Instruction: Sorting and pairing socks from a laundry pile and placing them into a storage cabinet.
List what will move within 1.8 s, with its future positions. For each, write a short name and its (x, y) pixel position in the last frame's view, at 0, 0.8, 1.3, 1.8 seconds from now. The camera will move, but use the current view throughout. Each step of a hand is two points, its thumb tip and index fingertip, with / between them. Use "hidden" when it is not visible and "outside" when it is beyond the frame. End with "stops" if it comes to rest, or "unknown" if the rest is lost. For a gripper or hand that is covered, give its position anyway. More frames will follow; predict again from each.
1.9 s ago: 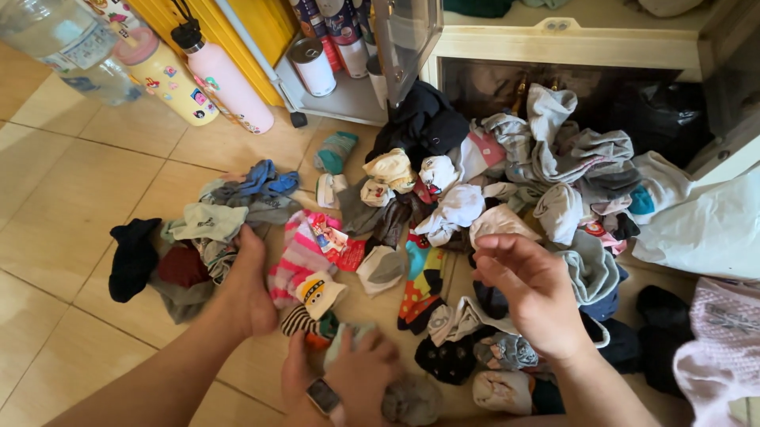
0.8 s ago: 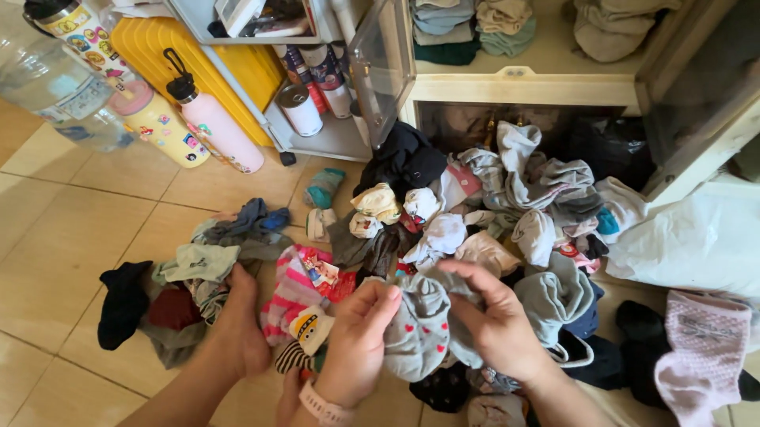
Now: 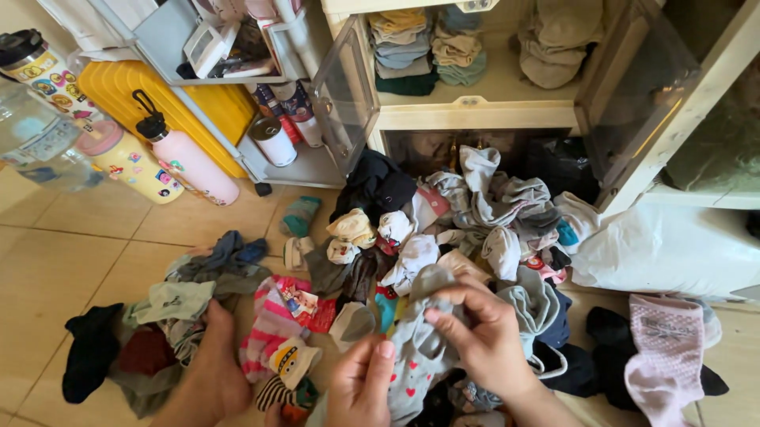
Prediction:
grey socks with red hearts: (418, 350) (432, 370) (412, 352) (419, 360)
left hand: (386, 347)/(396, 353) (423, 352)/(417, 350) (380, 319)/(388, 325) (396, 325)/(399, 322)
right hand: (428, 316)/(431, 306) (421, 335)/(451, 336) (436, 333)/(427, 292) (426, 350)/(412, 290)

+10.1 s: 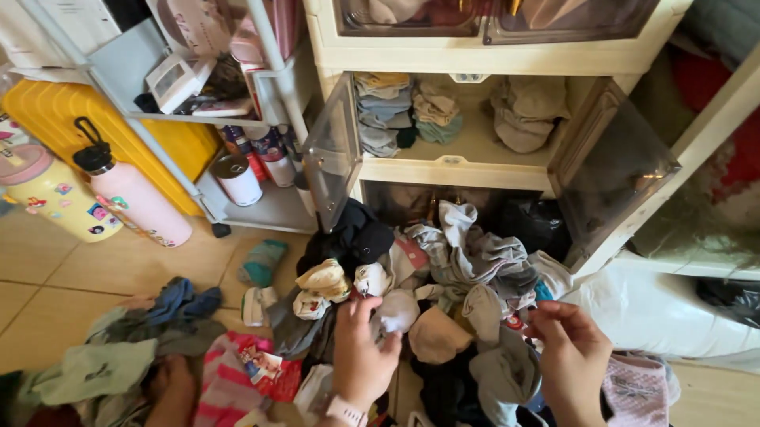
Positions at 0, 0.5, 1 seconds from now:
white sock: (395, 312) (319, 323) (265, 321)
left hand: (395, 328)/(380, 301) (310, 324)/(311, 314) (251, 319)/(252, 319)

